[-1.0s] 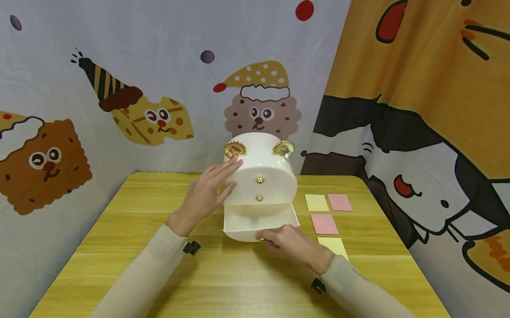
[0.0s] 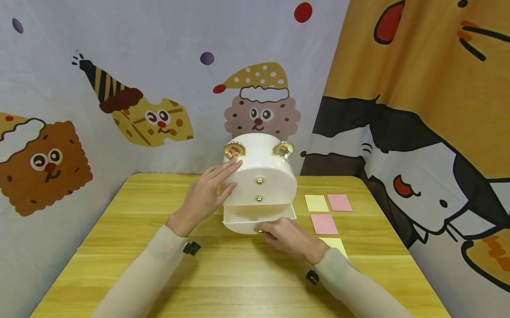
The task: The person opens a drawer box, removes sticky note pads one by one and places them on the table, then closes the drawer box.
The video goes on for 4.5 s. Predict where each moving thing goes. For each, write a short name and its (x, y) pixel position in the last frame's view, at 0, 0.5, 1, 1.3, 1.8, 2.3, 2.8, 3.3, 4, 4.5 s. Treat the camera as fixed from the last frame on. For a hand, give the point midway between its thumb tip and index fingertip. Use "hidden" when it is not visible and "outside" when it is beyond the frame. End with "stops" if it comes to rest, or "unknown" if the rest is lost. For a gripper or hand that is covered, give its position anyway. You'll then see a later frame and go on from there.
white plastic drawer with gold knob: (255, 222) (254, 219) (254, 218) (254, 216) (253, 215) (252, 214) (252, 213) (251, 213) (251, 211) hidden
right hand: (261, 235) (260, 230) (259, 227) (259, 226) (258, 225) (259, 223) (258, 221) (258, 220) (257, 217) unknown

